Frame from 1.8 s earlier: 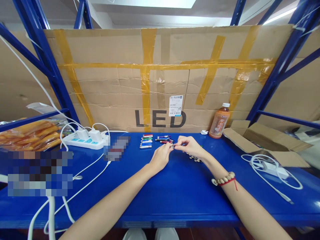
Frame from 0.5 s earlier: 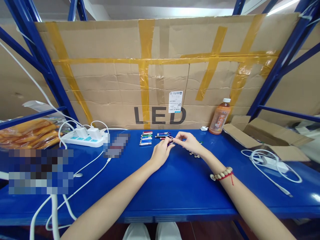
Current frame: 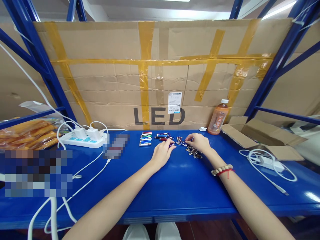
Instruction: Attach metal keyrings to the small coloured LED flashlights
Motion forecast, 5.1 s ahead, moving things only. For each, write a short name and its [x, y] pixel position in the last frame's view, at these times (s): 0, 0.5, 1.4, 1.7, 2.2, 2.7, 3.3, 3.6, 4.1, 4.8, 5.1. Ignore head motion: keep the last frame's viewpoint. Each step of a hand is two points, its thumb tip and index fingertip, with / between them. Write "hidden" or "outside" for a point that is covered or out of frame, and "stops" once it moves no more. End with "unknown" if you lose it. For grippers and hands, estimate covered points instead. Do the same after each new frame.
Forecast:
small blue LED flashlight: [171, 145] [172, 144] [163, 139] [164, 142] [166, 145] [166, 145] [166, 144] [167, 143] [168, 142] [172, 143] [172, 143]
metal keyring: hidden hidden hidden hidden hidden hidden hidden hidden [188, 139] [176, 140] [175, 141]
left hand: [175, 146]/[174, 144] [175, 146]/[174, 144] [166, 138]/[167, 141] [168, 141]/[166, 140] [167, 144]/[167, 142] [167, 146]/[167, 142] [168, 144]/[167, 141] [170, 143]/[169, 141] [172, 142]/[169, 142] [174, 144]/[175, 147] [175, 144]/[177, 144]
right hand: [186, 141]/[186, 141] [181, 143]/[180, 141] [174, 137]/[171, 136] [176, 137]/[172, 134] [189, 137]/[187, 134] [189, 139]/[188, 137] [190, 149]/[189, 147] [190, 148]/[190, 146] [190, 142]/[188, 139] [177, 140]/[175, 138] [176, 142]/[175, 140]

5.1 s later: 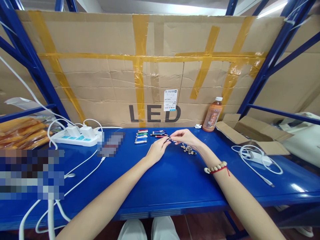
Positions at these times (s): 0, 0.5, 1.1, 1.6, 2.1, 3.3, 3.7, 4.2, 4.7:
left hand: [170, 141]/[172, 141] [168, 141]/[171, 138] [168, 143]/[172, 143] [167, 144]/[170, 145] [167, 143]/[170, 146] [167, 141]/[170, 143] [168, 141]/[171, 139] [167, 141]/[171, 139] [167, 143]/[167, 146]
right hand: [170, 139]/[170, 137] [168, 140]/[170, 138] [170, 143]/[172, 143] [169, 145]/[172, 145] [168, 144]/[172, 144] [169, 136]/[169, 137] [170, 137]/[169, 138] [170, 140]/[168, 138] [170, 143]/[170, 143]

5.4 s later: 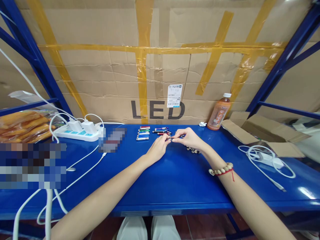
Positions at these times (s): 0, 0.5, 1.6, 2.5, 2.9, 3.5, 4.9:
left hand: [170, 140]/[170, 142] [169, 138]/[173, 136] [171, 140]/[173, 144] [169, 141]/[172, 140] [169, 140]/[172, 137] [169, 138]/[172, 137] [170, 143]/[169, 144]

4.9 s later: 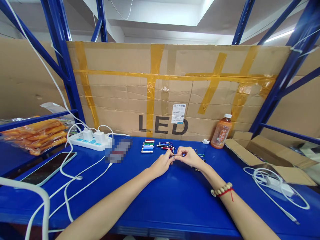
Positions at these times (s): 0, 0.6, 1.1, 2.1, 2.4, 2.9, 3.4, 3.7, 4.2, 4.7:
metal keyring: [175, 156] [173, 155] [174, 153] [174, 151] [174, 152] [176, 156] [175, 155] [175, 153] [189, 154] hidden
right hand: [173, 156]/[179, 159] [171, 154]/[178, 158] [173, 153]/[176, 155] [174, 153]/[174, 154] [174, 154]/[175, 155] [174, 159]/[180, 159] [174, 157]/[181, 158] [175, 152]/[180, 154] [191, 156]/[190, 156] [195, 167]/[193, 164]

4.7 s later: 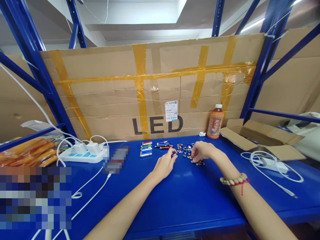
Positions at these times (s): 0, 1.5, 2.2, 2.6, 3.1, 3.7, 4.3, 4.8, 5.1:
small blue LED flashlight: [174, 154] [169, 150] hidden hidden hidden [167, 148] [169, 149] [169, 150] [170, 152]
metal keyring: hidden [182, 154] [174, 151] [173, 146] [170, 148] [172, 147] [172, 147] [171, 148] [174, 151]
left hand: [176, 156]/[177, 153] [169, 151]/[172, 150] [161, 146]/[164, 147] [162, 148]/[166, 150] [163, 148]/[166, 149] [167, 148]/[169, 147] [170, 150]/[173, 149] [169, 150]/[173, 148] [171, 152]/[174, 154]
right hand: [195, 162]/[193, 159] [188, 158]/[182, 156] [178, 157]/[174, 154] [177, 155]/[172, 149] [175, 152]/[170, 151] [172, 149]/[172, 147] [173, 147]/[171, 146] [173, 150]/[172, 149] [175, 154]/[176, 153]

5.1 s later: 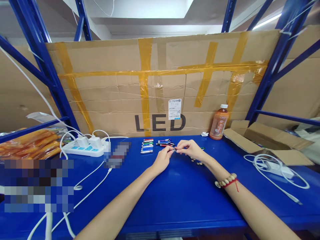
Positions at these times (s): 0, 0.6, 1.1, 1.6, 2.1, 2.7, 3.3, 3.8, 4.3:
small blue LED flashlight: [171, 150] [172, 152] [171, 152] [171, 149] [170, 148] [170, 159] [166, 186] [169, 187] [169, 190]
metal keyring: [175, 149] [176, 151] [175, 151] [174, 148] [173, 147] [172, 160] [170, 189] [176, 187] [174, 189]
left hand: [172, 150]/[175, 152] [174, 152]/[174, 154] [173, 152]/[173, 154] [173, 150]/[176, 148] [171, 149]/[175, 147] [171, 163]/[171, 159] [168, 188]/[167, 183] [168, 190]/[171, 187] [172, 194]/[175, 193]
right hand: [176, 152]/[177, 151] [176, 152]/[179, 154] [174, 153]/[176, 154] [174, 149]/[175, 152] [173, 148]/[173, 146] [174, 161]/[172, 161] [172, 188]/[172, 187] [177, 191]/[172, 181] [176, 198]/[173, 186]

